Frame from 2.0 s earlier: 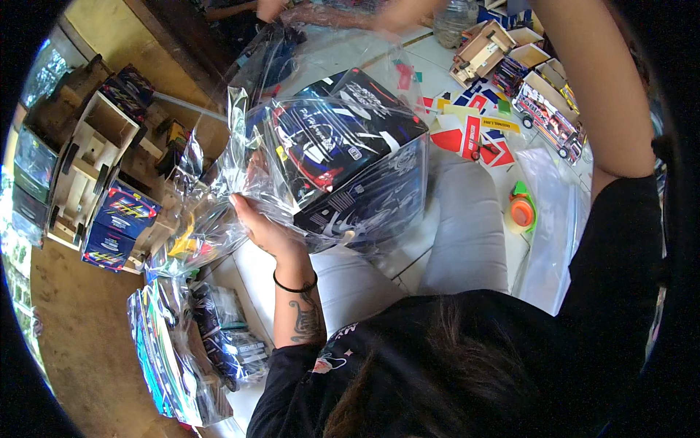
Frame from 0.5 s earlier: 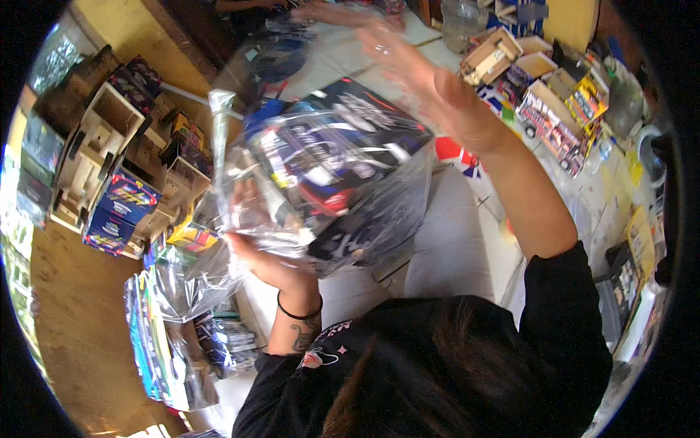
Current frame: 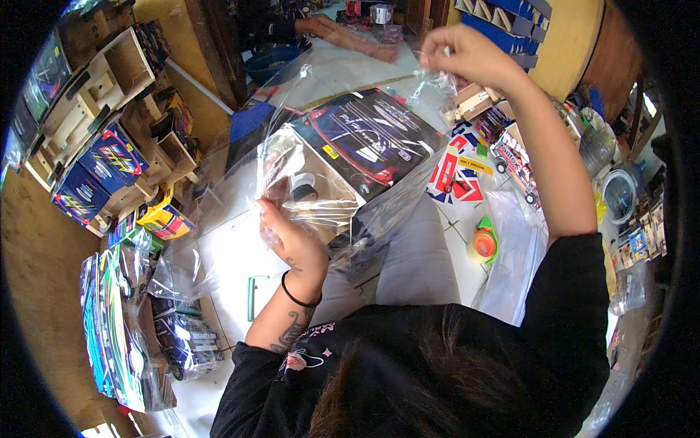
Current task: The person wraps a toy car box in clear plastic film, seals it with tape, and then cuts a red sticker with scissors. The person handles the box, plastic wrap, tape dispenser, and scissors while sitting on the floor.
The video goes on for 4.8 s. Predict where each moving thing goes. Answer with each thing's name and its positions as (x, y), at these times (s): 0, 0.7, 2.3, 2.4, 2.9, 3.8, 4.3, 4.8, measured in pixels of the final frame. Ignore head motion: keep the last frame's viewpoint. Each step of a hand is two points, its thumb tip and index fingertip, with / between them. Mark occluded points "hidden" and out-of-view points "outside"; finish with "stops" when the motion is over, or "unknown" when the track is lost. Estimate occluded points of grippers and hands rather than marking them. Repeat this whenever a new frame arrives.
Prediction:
wooden toy bus with dark printed sides: (355, 170) (348, 172) (358, 211) (358, 212) (365, 197) (357, 194) (402, 175) (366, 194)
clear plastic wrapping bag: (306, 170) (287, 183) (247, 188) (247, 189) (249, 196) (238, 194) stops
left hand: (255, 204)/(278, 176) (406, 303)/(404, 269) (369, 150)/(338, 120) (371, 153)/(340, 121) (369, 169)/(344, 142) (368, 166)/(324, 126) (388, 180)/(360, 142) (349, 168)/(335, 144)
right hand: (418, 49)/(425, 47) (325, 69)/(330, 61) (384, 124)/(372, 118) (384, 125)/(373, 118) (386, 123)/(362, 113) (369, 124)/(365, 116) (374, 133)/(354, 120) (374, 134)/(357, 125)

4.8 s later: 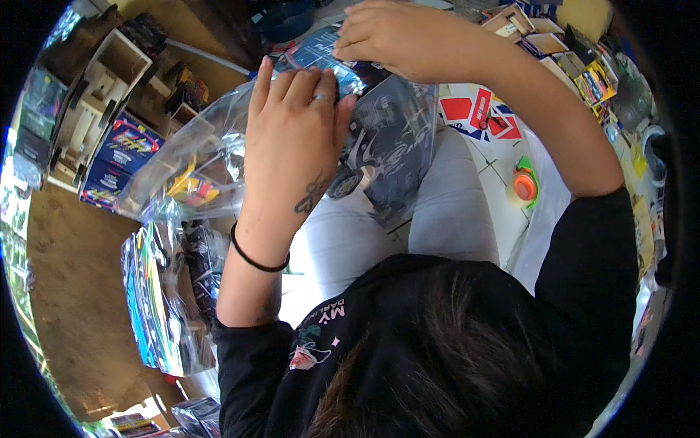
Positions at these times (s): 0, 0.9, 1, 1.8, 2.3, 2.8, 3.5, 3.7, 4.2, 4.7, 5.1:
wooden toy bus with dark printed sides: (372, 126) (370, 127) (368, 124) (371, 104) (326, 112) (331, 127) (351, 125) (355, 113) (369, 112) (381, 104) (369, 115)
clear plastic wrapping bag: (235, 142) (335, 80) (333, 80) (264, 142) (259, 147) (257, 146) (266, 146) (278, 127) (313, 123) (331, 112) (308, 108)
green and orange tape dispenser: (524, 185) (516, 192) (522, 193) outside (262, 20) (253, 38) (427, 203) (439, 225) (521, 185) (511, 181) (526, 184)
left hand: (346, 99)/(328, 77) (310, 114)/(296, 82) (309, 115)/(294, 83) (349, 112)/(333, 72) (366, 111)/(340, 75) (373, 107)/(352, 86) (376, 125)/(372, 74) (387, 140)/(407, 89) (366, 54)/(362, 27) (337, 65)/(309, 16) (175, 158)/(180, 143)
right hand: (371, 60)/(353, 55) (522, 196)/(531, 192) (526, 196)/(535, 191) unknown

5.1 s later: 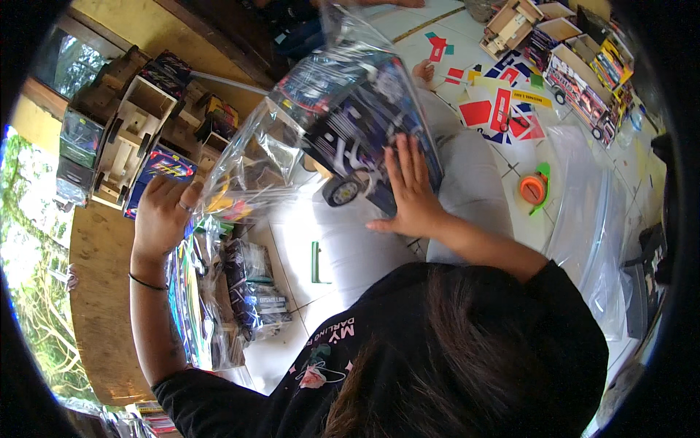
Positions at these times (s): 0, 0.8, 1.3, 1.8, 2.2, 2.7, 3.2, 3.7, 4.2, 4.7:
wooden toy bus with dark printed sides: (361, 137) (347, 138) (379, 169) (383, 182) (374, 184) (370, 174) (358, 171) (360, 173) (362, 171) (383, 171)
clear plastic wrapping bag: (306, 137) (334, 126) (364, 164) (368, 183) (359, 184) (354, 167) (348, 158) (351, 157) (354, 164) (377, 159)
left hand: (198, 188)/(201, 176) (196, 109)/(195, 111) (248, 216)/(245, 216) (225, 211)/(225, 211) (223, 214)/(223, 213) (338, 162)/(323, 134) (333, 130)/(341, 142) (332, 129)/(333, 132) (343, 129)/(338, 125) (348, 136)/(348, 136)
right hand: (371, 220)/(388, 144) (462, 95)/(458, 93) (468, 85)/(459, 80) (421, 72)/(393, 35) (399, 175)/(371, 143) (392, 106)/(395, 101) (362, 141)/(345, 127) (359, 111)/(359, 106) (362, 134)/(360, 128) (494, 62)/(491, 57)

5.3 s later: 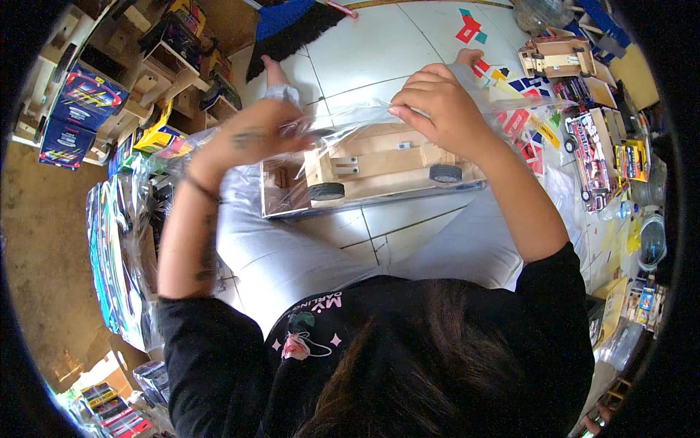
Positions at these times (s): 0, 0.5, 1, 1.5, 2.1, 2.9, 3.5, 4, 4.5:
wooden toy bus with dark printed sides: (372, 168) (369, 166) (370, 166) (383, 166) (385, 168) (373, 167) (375, 169) (383, 172) (387, 170)
clear plastic wrapping bag: (366, 151) (358, 147) (363, 151) (382, 150) (381, 152) (367, 152) (373, 155) (381, 158) (385, 156)
left hand: (299, 138)/(291, 132) (293, 104)/(286, 82) (373, 95)/(371, 107) (371, 123)/(366, 120) (371, 121)/(368, 119) (280, 115)/(271, 89) (374, 110)/(373, 119) (368, 132)/(362, 130) (369, 131)/(368, 131)
right hand: (393, 113)/(398, 106) (392, 102)/(394, 99) (392, 101)/(394, 88) (405, 121)/(406, 114) (459, 121)/(457, 86) (393, 117)/(396, 116) (387, 131)/(385, 111) (434, 132)/(437, 128) (478, 114)/(473, 80)

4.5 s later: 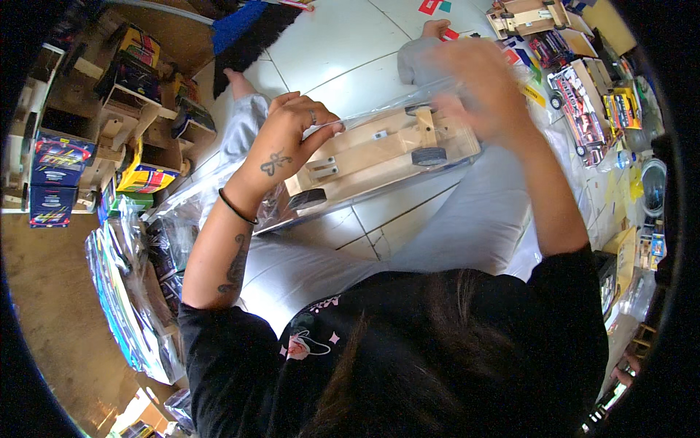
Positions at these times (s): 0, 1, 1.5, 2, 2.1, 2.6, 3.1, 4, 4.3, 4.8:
wooden toy bus with dark printed sides: (363, 168) (354, 169) (354, 166) (366, 159) (363, 158) (353, 168) (348, 164) (359, 170) (360, 163) (359, 158)
clear plastic wrapping bag: (359, 153) (348, 154) (348, 156) (361, 149) (360, 148) (349, 155) (340, 154) (353, 159) (355, 152) (356, 147)
left hand: (337, 131)/(336, 130) (339, 120)/(337, 117) (342, 125)/(340, 124) (343, 136)/(343, 133) (345, 136)/(344, 133) (329, 150)/(328, 140) (195, 174)/(185, 157) (350, 144)/(344, 138) (344, 142)/(342, 145) (342, 142)/(344, 144)
right hand: (451, 89)/(439, 54) (356, 119)/(359, 113) (356, 135)/(358, 125) (493, 102)/(491, 95) (530, 97)/(524, 85) (356, 135)/(363, 127) (352, 130)/(362, 125) (361, 150)/(362, 140) (368, 141)/(371, 131) (526, 87)/(524, 60)

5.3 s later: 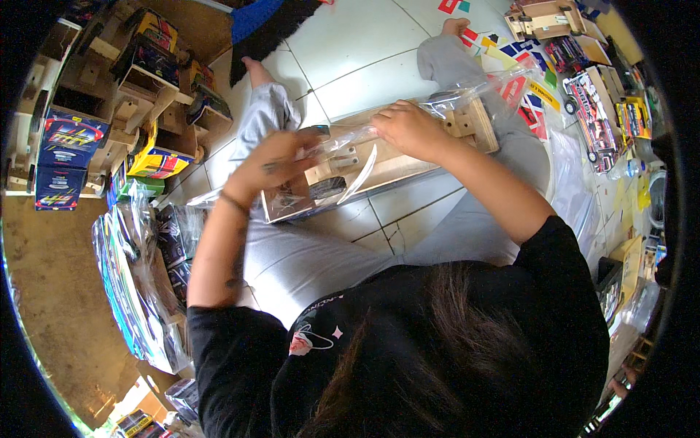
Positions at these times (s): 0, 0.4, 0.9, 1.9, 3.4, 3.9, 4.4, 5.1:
wooden toy bus with dark printed sides: (377, 159) (377, 157) (378, 157) (373, 137) (365, 141) (363, 141) (364, 134) (364, 126)
clear plastic wrapping bag: (366, 148) (367, 146) (378, 144) (374, 127) (342, 136) (336, 139) (358, 131) (364, 118)
green and orange tape dispenser: hidden hidden hidden hidden (373, 60) (428, 144) (422, 186) (531, 189)
left hand: (312, 159)/(304, 154) (297, 142)/(282, 106) (378, 129)/(365, 131) (382, 111)/(367, 115) (388, 112)/(381, 119) (384, 109)/(377, 115) (379, 110)/(369, 117) (367, 113)/(354, 115)
right hand: (376, 134)/(384, 128) (375, 133)/(380, 128) (413, 131)/(407, 104) (547, 186)/(555, 190) (355, 55)/(363, 50) (431, 141)/(429, 112) (421, 207)/(422, 183) (532, 194)/(541, 191)

